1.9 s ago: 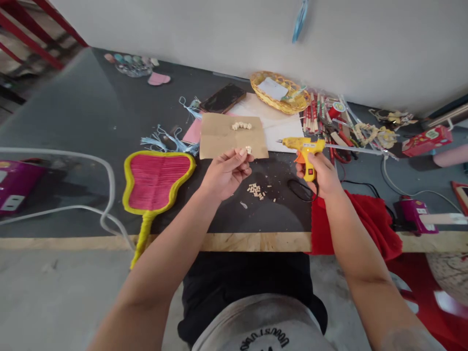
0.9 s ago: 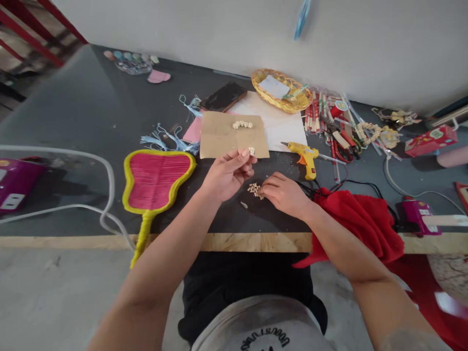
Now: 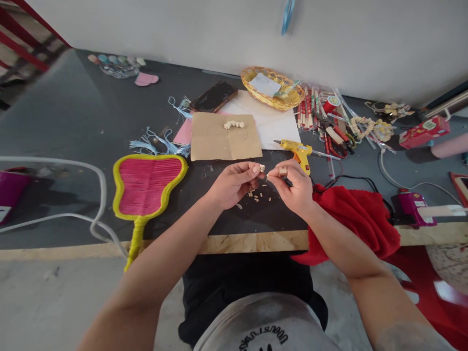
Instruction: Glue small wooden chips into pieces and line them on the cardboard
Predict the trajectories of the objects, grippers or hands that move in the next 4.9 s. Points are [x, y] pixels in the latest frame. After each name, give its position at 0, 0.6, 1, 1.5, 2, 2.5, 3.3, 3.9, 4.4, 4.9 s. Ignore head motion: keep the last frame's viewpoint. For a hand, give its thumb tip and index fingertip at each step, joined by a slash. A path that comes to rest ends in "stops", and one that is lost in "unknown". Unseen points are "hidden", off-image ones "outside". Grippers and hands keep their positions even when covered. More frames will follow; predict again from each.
small cluster of glued wooden chips: [262, 168] [265, 174] [266, 178] [268, 181] [268, 176] [268, 176] [266, 179] [267, 180] [268, 180] [268, 175]
left hand: [262, 168]/[261, 172] [265, 173]/[266, 176] [265, 175]/[263, 182] [266, 177]/[265, 185] [267, 178]/[267, 180] [267, 179]/[266, 179] [268, 181]/[265, 182] [267, 181]/[266, 184] [269, 182]/[266, 184] [267, 178]/[268, 178]
right hand: [271, 176]/[270, 177] [269, 176]/[271, 178] [267, 186]/[265, 170] [266, 186]/[264, 177] [270, 184]/[267, 171] [272, 182]/[268, 167] [269, 183]/[265, 178] [270, 184]/[265, 178] [269, 184]/[268, 181] [274, 179]/[270, 172]

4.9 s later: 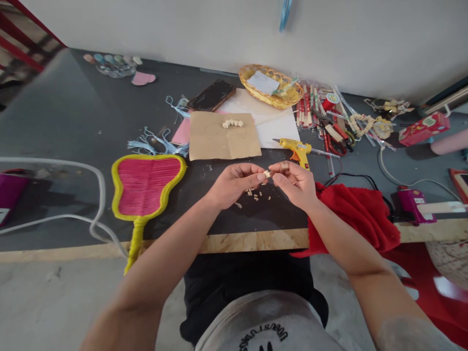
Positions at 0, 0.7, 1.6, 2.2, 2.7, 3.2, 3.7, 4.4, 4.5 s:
small cluster of glued wooden chips: [267, 174] [267, 176] [269, 181] stops
right hand: [273, 177]/[269, 170] [268, 179]/[268, 177] [267, 187]/[265, 179] [266, 188]/[266, 178] [266, 187]/[265, 180] [266, 185]/[267, 184] [266, 187]/[262, 182] [267, 183]/[265, 180] [267, 183]/[267, 182]

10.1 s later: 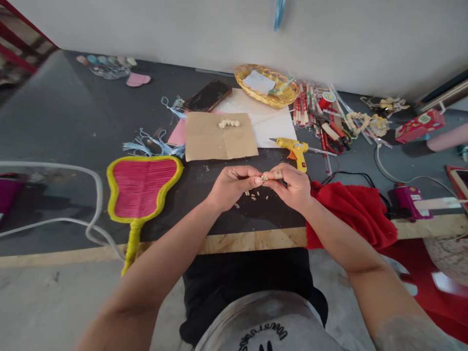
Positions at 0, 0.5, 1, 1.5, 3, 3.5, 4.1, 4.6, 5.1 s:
left hand: [264, 182]/[263, 180] [264, 180]/[264, 178] [263, 178]/[262, 174] [265, 177]/[263, 172] stops

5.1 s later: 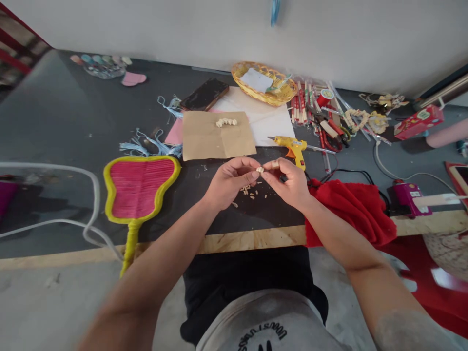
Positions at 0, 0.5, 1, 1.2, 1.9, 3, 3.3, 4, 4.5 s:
yellow hot glue gun: [294, 146] [294, 146] [294, 146] [294, 146] [294, 146] [294, 146] [294, 146] [295, 148] [302, 131]
small cluster of glued wooden chips: [260, 170] [260, 171] [258, 169] [260, 169] [261, 170] [260, 170] [260, 170] [251, 161] [246, 158]
left hand: [262, 175]/[260, 169] [261, 174]/[257, 171] [258, 171]/[254, 168] [258, 171]/[256, 169] [262, 175]/[258, 171] [262, 175]/[259, 168] [261, 174]/[260, 168] [253, 162]/[251, 161] [245, 158]/[244, 154]
right hand: [262, 175]/[263, 172] [262, 175]/[262, 175] [259, 176]/[259, 165] [261, 175]/[260, 170] [265, 173]/[260, 174] [264, 174]/[261, 172] [263, 174]/[262, 172] [292, 156]/[303, 152] [300, 146]/[306, 139]

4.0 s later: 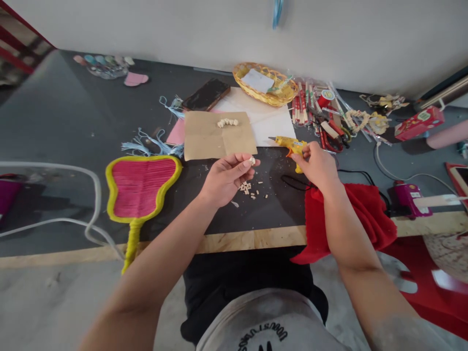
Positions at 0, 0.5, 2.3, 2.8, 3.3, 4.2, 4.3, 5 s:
yellow hot glue gun: [295, 148] [303, 131] hidden [288, 152] [296, 141] [298, 148] stops
small cluster of glued wooden chips: [252, 161] [247, 158] [239, 154] [238, 153] [242, 155] [259, 170] stops
left hand: [253, 162]/[252, 161] [246, 158]/[245, 154] [244, 158]/[240, 150] [242, 156]/[238, 149] [245, 160]/[241, 152] [262, 174]/[258, 168] stops
right hand: [292, 156]/[303, 152] [300, 146]/[307, 139] unknown

